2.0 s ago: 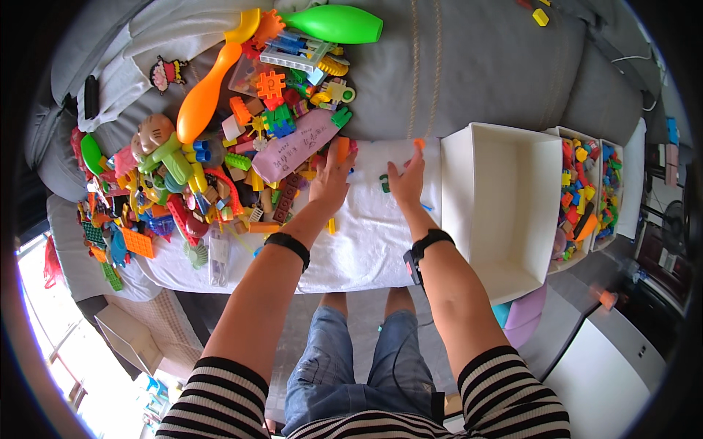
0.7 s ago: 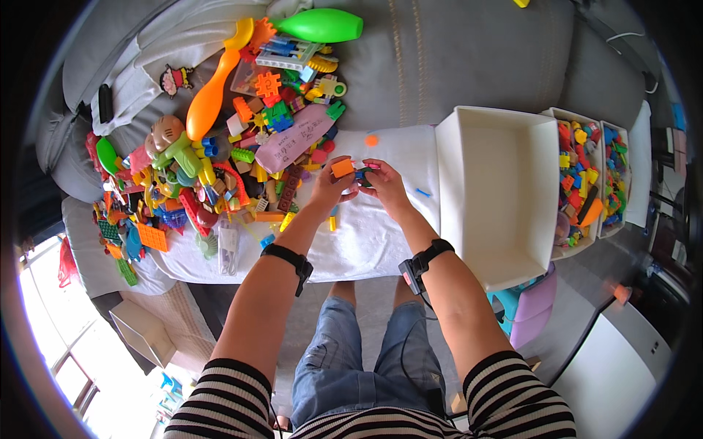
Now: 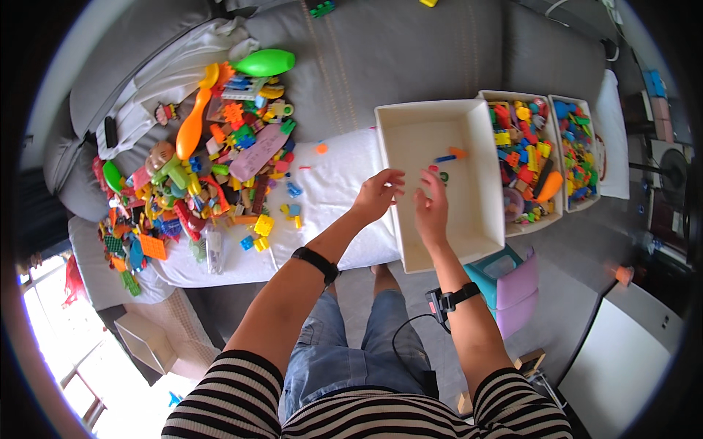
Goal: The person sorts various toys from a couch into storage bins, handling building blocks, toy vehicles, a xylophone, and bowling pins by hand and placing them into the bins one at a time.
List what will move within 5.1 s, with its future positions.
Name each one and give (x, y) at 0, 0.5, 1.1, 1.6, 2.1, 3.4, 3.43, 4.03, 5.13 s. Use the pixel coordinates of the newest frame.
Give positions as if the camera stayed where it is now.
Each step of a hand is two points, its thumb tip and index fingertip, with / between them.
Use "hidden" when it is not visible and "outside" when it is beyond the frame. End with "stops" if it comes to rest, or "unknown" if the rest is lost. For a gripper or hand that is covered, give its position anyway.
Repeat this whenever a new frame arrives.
long brown building plate: (259, 196) (259, 196) (259, 196) (259, 196) (259, 196) (259, 196) (259, 196) (273, 198) (322, 184)
large yellow building block: (264, 225) (264, 225) (264, 225) (264, 225) (264, 225) (264, 225) (264, 225) (273, 212) (307, 193)
red cube block: hidden hidden hidden (306, 185) (311, 181) (356, 141) stops
small blue block: (293, 190) (293, 190) (293, 190) (296, 193) (298, 196) (445, 152) stops
left hand: (392, 190)/(397, 172) (314, 217)/(318, 199) (318, 202)/(312, 174) (314, 209)/(317, 192) (312, 201)/(310, 190) (329, 221)/(330, 200) (324, 224)/(324, 201) (292, 222)/(301, 211) (326, 188)/(333, 176)
right hand: (417, 190)/(422, 169) (364, 190)/(361, 183) (323, 180)/(319, 158) (323, 181)/(318, 176) (323, 184)/(319, 170) (355, 213)/(352, 195) (356, 212)/(355, 193) (326, 210)/(325, 193) (340, 189)/(348, 172)

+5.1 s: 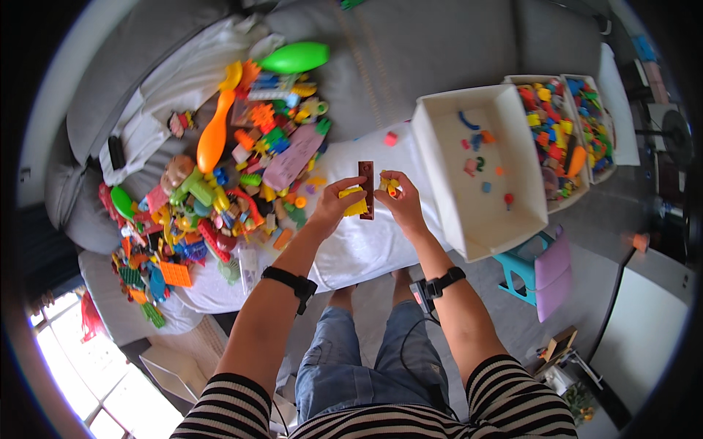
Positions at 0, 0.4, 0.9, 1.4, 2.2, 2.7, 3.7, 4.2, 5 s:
pink pencil case: (292, 156) (292, 156) (292, 156) (292, 156) (292, 156) (292, 156) (346, 181) (364, 187) (478, 189)
long brown building plate: (366, 190) (474, 154) (474, 146) stops
large yellow building block: (353, 201) (460, 171) (457, 163) stops
green, blue and yellow puzzle cube: (275, 140) (275, 140) (275, 140) (275, 140) (312, 173) (385, 168) (494, 153) stops
left hand: (362, 195)/(366, 182) (448, 160)/(443, 149) (359, 197)/(356, 181) (292, 179)/(276, 154) (322, 196)/(315, 175) (349, 180)/(348, 176) (327, 194)/(326, 165) (333, 176)/(331, 176) (436, 188)/(432, 169)
right hand: (375, 194)/(381, 176) (462, 174)/(469, 159) (378, 195)/(377, 181) (299, 165)/(315, 138) (327, 183)/(335, 168) (377, 179)/(380, 172) (338, 190)/(353, 183) (374, 197)/(374, 190) (468, 195)/(468, 188)

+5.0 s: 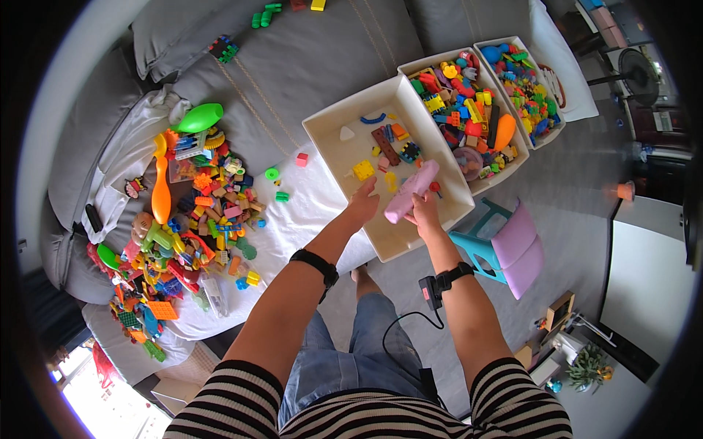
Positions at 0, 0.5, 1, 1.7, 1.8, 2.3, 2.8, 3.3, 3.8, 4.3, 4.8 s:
red cube block: (301, 159) (301, 159) (301, 159) (301, 159) (301, 159) (301, 159) (301, 159) (270, 199) (266, 212) (264, 204) (275, 209)
small green toy pieces: (272, 173) (272, 173) (300, 200) (306, 198) (310, 199) (412, 185) (435, 187) stops
wooden picture block: hidden hidden hidden (281, 197) (286, 199) (388, 167) (391, 162) stops
left hand: (377, 195)/(374, 178) (307, 228)/(300, 212) (290, 216)/(294, 197) (299, 205)/(301, 200) (301, 203)/(306, 196) (395, 197)/(390, 180) (312, 215)/(310, 199) (289, 229)/(283, 204) (288, 226)/(283, 206) (284, 221)/(286, 216) (272, 214)/(271, 204)
right hand: (411, 196)/(412, 188) (319, 222)/(317, 200) (321, 214)/(311, 195) (317, 202)/(317, 185) (320, 205)/(321, 183) (424, 194)/(424, 186) (322, 198)/(326, 175) (301, 218)/(294, 192) (303, 224)/(294, 209) (299, 220)/(291, 204) (292, 211)/(288, 198)

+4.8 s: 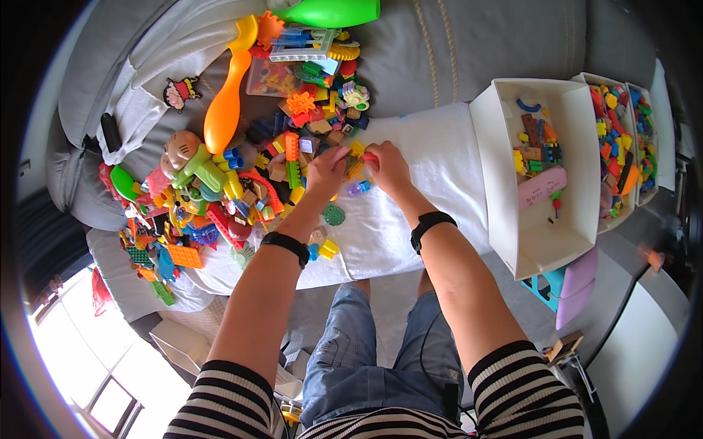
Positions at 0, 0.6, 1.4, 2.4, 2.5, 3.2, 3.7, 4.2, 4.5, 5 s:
red cube block: (371, 160) (539, 198) hidden hidden hidden hidden hidden hidden hidden hidden
pink block with olive toy piece: (345, 159) (501, 187) (538, 168) (538, 168) (538, 168) (538, 168) (538, 168) (538, 168) (538, 168) hidden
blue ladder piece: hidden (344, 190) (344, 190) (344, 190) (344, 190) (379, 207) (401, 180) (557, 196) hidden hidden
small yellow and blue toy pieces: hidden hidden hidden hidden hidden (387, 183) (415, 198) (514, 194) hidden hidden
yellow rounded toy piece: hidden hidden hidden hidden hidden (320, 194) (320, 194) (320, 194) (320, 194) (350, 190)
left hand: (345, 161)/(346, 148) (486, 200)/(489, 170) (353, 200)/(350, 173) (338, 181)/(340, 170) (335, 187)/(340, 177) (351, 204)/(363, 194) (380, 188)/(378, 189) (502, 198)/(498, 185) (441, 209)/(446, 194) (339, 222)/(334, 195)
right hand: (368, 162)/(366, 146) (505, 192)/(503, 173) (373, 207)/(377, 178) (362, 185)/(357, 173) (362, 187)/(356, 177) (379, 188)/(375, 181) (420, 189)/(406, 180) (527, 205)/(522, 194) (468, 197)/(459, 186) (348, 197)/(355, 183)

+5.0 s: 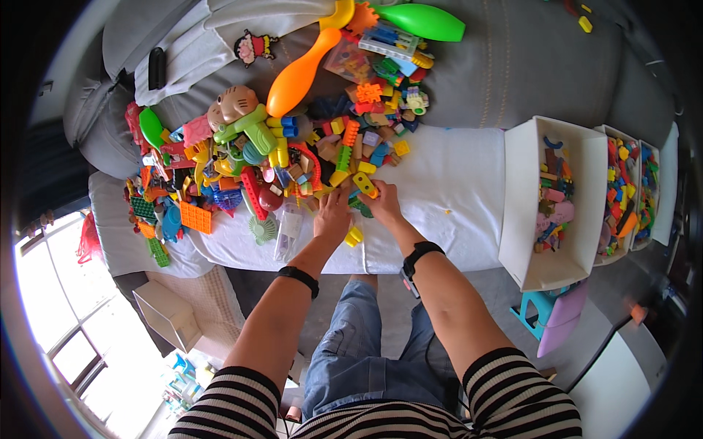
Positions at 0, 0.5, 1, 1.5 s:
yellow rounded toy piece: (366, 185) (361, 201) (374, 189) (379, 193)
right hand: (360, 193)/(368, 182) (364, 217)/(369, 192) (364, 202)/(371, 187) (374, 198)/(378, 189)

